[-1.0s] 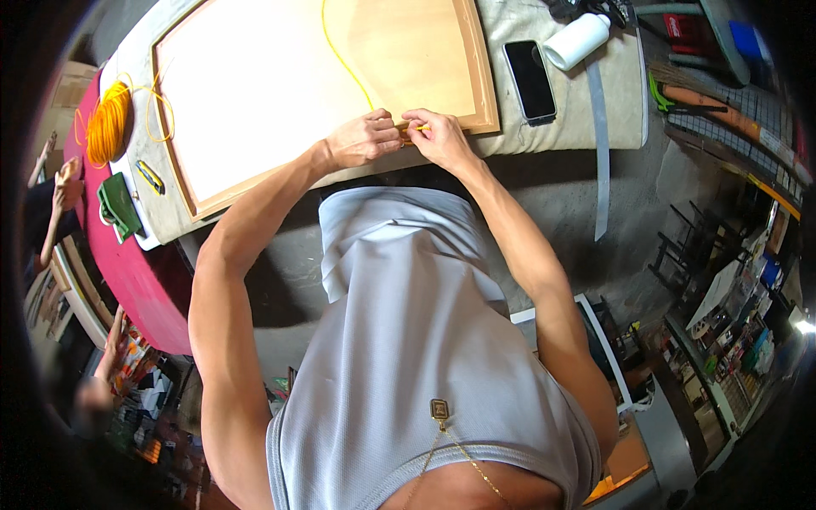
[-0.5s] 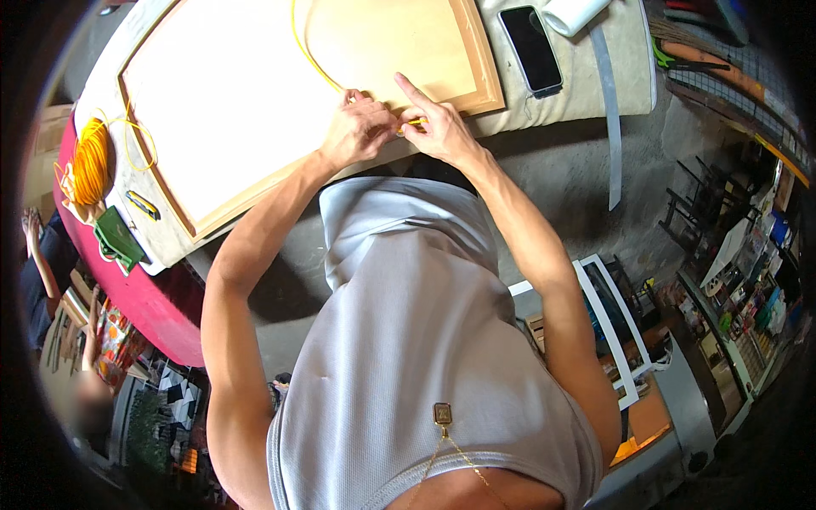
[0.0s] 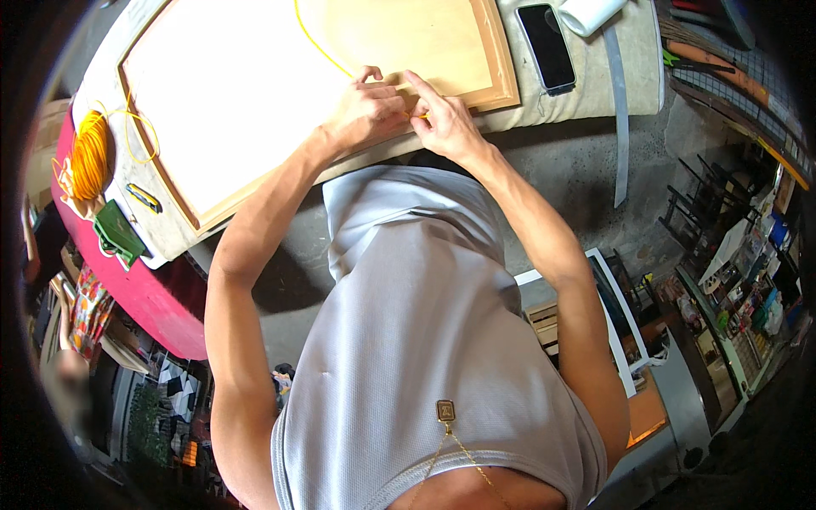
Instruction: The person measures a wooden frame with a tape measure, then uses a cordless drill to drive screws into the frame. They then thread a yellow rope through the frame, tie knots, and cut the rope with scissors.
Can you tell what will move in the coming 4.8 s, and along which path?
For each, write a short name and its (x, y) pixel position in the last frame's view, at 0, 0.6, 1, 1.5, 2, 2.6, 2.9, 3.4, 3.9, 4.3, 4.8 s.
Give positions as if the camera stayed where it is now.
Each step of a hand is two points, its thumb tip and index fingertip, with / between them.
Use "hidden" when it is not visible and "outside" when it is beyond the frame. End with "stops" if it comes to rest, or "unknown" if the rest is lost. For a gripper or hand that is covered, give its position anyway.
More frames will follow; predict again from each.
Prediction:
yellow rope length: (326, 56) (327, 61) (346, 70) (323, 72) (346, 70) (323, 52) (321, 63) (335, 66) (359, 57) (353, 27) (342, 10)
left hand: (401, 119)/(403, 113) (403, 124)/(402, 112) (408, 126)/(403, 114) (396, 119)/(396, 115) (404, 124)/(402, 115) (377, 89)/(388, 80) (376, 119)/(369, 114) (385, 119)/(377, 121) (395, 128)/(406, 115) (413, 118)/(407, 109) (412, 113)/(405, 110)
right hand: (419, 119)/(409, 69) (420, 117)/(414, 80) (422, 116)/(432, 53) (423, 115)/(414, 76) (413, 123)/(405, 69) (399, 109)/(398, 114) (413, 90)/(408, 98) (406, 116)/(407, 106) (411, 106)/(403, 93) (428, 77)/(419, 74) (421, 100)/(425, 100)

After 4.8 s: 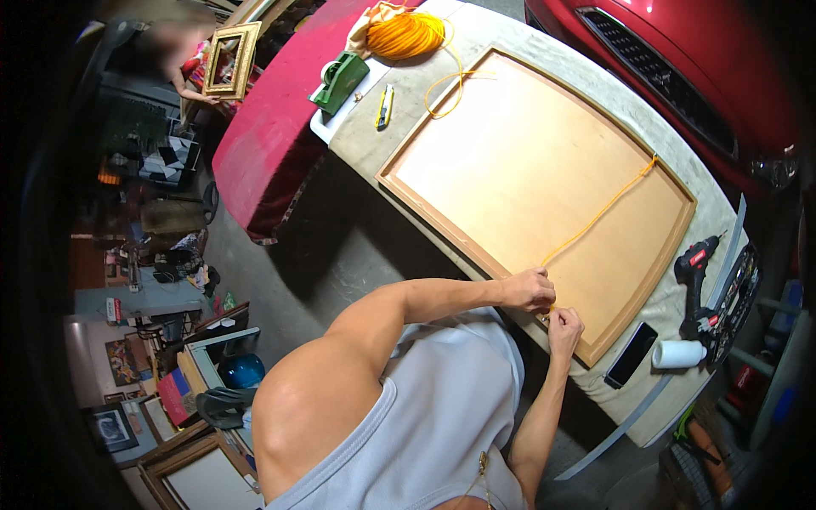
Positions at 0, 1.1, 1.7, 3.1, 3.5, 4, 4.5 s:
yellow rope length: (589, 226) (606, 246) (564, 245) (568, 232) (568, 239) (564, 243) (579, 254)
left hand: (544, 311)/(543, 306) (540, 312)/(548, 309) (533, 297)/(547, 295) (560, 288)/(548, 281) (551, 299)/(545, 298) (547, 297)/(543, 295) (548, 299)/(554, 299)
right hand: (555, 311)/(555, 313) (549, 312)/(554, 309) (553, 306)/(549, 296) (549, 304)/(553, 297) (550, 305)/(563, 298) stops

